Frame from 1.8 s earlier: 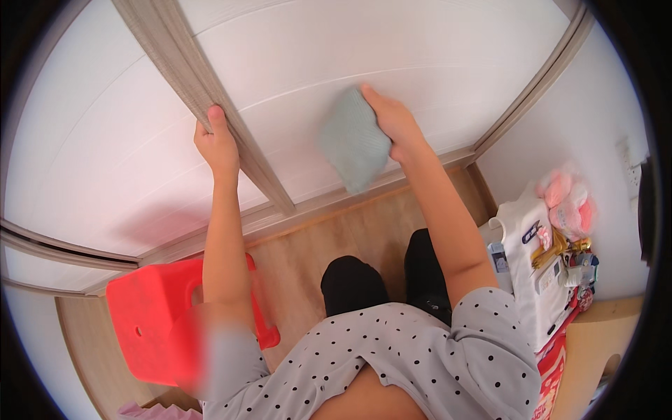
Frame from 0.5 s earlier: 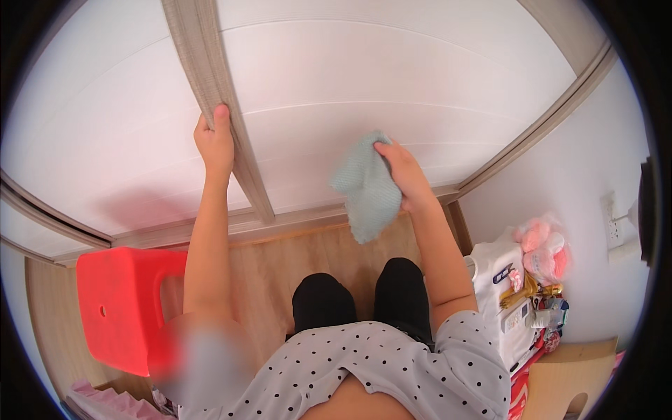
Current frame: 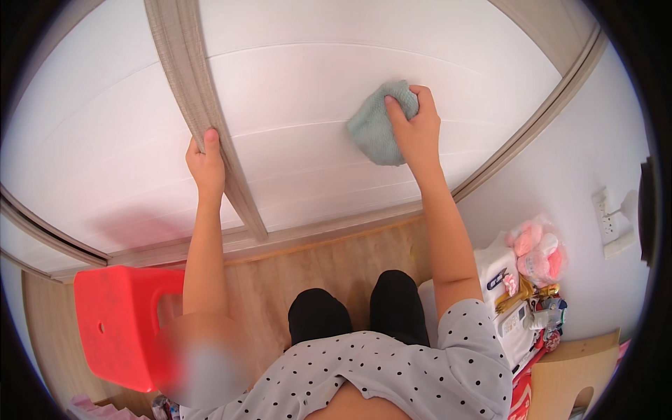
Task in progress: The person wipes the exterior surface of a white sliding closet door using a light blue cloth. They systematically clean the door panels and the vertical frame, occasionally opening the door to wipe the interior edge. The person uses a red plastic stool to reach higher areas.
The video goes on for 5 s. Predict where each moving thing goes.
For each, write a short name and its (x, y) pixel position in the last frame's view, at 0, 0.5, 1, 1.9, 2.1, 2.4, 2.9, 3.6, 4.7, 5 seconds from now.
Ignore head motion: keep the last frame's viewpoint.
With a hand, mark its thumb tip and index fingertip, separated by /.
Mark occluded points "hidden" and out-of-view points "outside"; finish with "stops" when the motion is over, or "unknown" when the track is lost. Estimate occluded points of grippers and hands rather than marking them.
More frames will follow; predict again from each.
light blue cloth: (380, 124) (386, 128) (376, 111) (336, 134) (365, 125) (311, 122) (300, 146) (284, 215) (284, 198) (329, 190)
left hand: (209, 127)/(218, 134) (211, 129)/(219, 132) (209, 129)/(217, 133) (220, 124)/(224, 132) (219, 123)/(224, 130) (217, 123)/(227, 130) (209, 125)/(223, 143) (205, 124)/(218, 145) (197, 125)/(213, 146) (196, 126)/(211, 148)
right hand: (392, 97)/(403, 95) (392, 94)/(395, 103) (381, 73)/(391, 86) (337, 131)/(345, 124) (341, 131)/(342, 125) (258, 132)/(252, 129) (303, 136)/(307, 126) (286, 181)/(291, 194) (294, 175)/(288, 187) (348, 164)/(341, 176)

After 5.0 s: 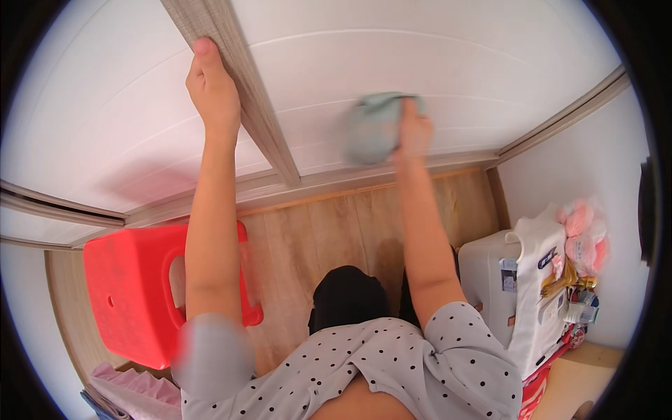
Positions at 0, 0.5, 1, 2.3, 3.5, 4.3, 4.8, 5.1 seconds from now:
light blue cloth: (378, 127) (321, 132) (398, 121) (530, 122) (509, 120) (502, 122) (490, 121) (515, 126)
left hand: (197, 41)/(223, 71) (192, 44)/(221, 45) (177, 50)/(199, 47) (170, 50)/(174, 56) unknown
right hand: (404, 98)/(393, 112) (325, 108)/(319, 123) (422, 97)/(412, 105) (548, 112)/(540, 112) (507, 119)/(510, 117) (505, 120)/(507, 119) (490, 117)/(493, 116) (525, 123)/(523, 123)

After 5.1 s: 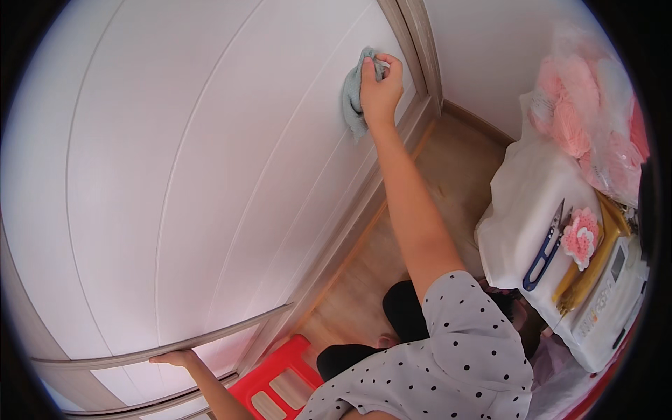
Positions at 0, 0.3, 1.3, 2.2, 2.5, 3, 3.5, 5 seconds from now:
light blue cloth: (358, 90) (344, 66) (267, 227) (246, 295) (245, 296) (249, 292) (248, 302) (244, 311)
left hand: (150, 362)/(150, 342) (149, 362)/(150, 343) (154, 358)/(155, 340) (154, 341)/(162, 323) (152, 342)/(159, 324) (151, 345)/(160, 327) (211, 334)/(205, 323) (227, 325)/(218, 317)
right hand: (362, 70)/(364, 69) (354, 39)/(356, 35) (266, 243)/(262, 243) (252, 306)/(248, 308) (248, 305)/(248, 308) (251, 298)/(248, 304) (244, 303)/(244, 302) (239, 311)/(241, 310)

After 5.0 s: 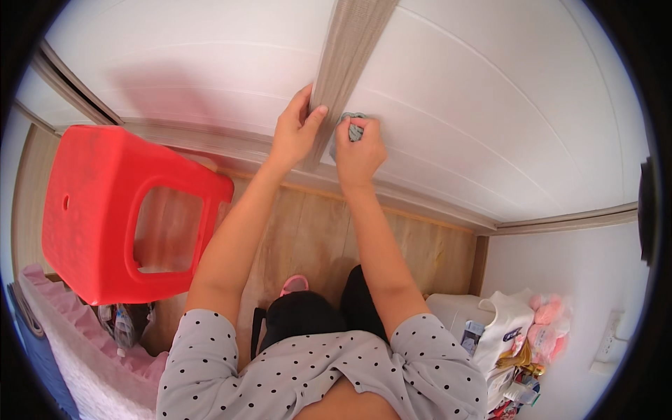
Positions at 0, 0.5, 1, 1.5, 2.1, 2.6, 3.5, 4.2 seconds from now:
light blue cloth: (352, 130) (383, 153) (375, 148) (382, 149) (404, 149) (437, 125) (368, 183) (356, 206)
right hand: (346, 121)/(354, 126) (380, 142)/(387, 145) (376, 133)/(383, 139) (381, 139)/(389, 143) (411, 138)/(416, 141) (444, 115)/(449, 115) (376, 147)/(374, 142) (384, 211)/(392, 174)

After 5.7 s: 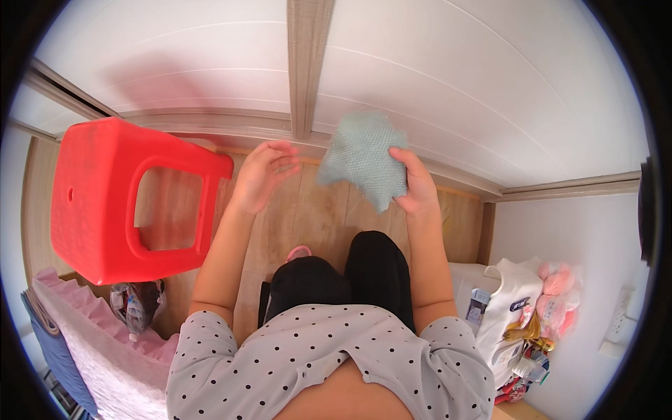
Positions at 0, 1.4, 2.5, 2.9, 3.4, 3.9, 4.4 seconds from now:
light blue cloth: (364, 157) (340, 187) (350, 173) (529, 115) (562, 12) (426, 44) (567, 145)
left hand: (279, 148)/(297, 143) (338, 179)/(345, 161) (339, 177)/(343, 151) (255, 24)/(263, 10) outside outside outside
right hand: (393, 147)/(375, 136) (364, 162)/(379, 132) (349, 189)/(349, 153) (536, 111)/(551, 106) unknown

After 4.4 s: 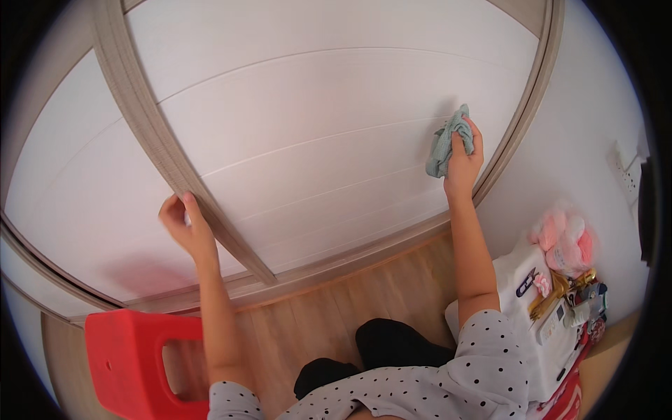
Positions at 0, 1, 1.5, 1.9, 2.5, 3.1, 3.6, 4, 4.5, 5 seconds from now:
light blue cloth: (449, 142) (420, 247) (387, 259) (386, 261) (383, 265) (347, 299) (386, 186) (429, 101) (374, 170) (349, 222)
left hand: (184, 196)/(184, 195) (322, 248)/(325, 248) outside outside outside outside (188, 407)/(189, 406) (181, 386)/(176, 386) (336, 251)/(323, 210) (344, 229)/(333, 188)
right hand: (455, 137)/(460, 121) (423, 233)/(418, 223) (384, 239)/(374, 242) (380, 240)/(371, 244) (374, 245)/(367, 250) (339, 278)/(329, 280) (391, 174)/(385, 161) (449, 86)/(444, 76) (381, 145)/(377, 136) (347, 234)/(335, 211)

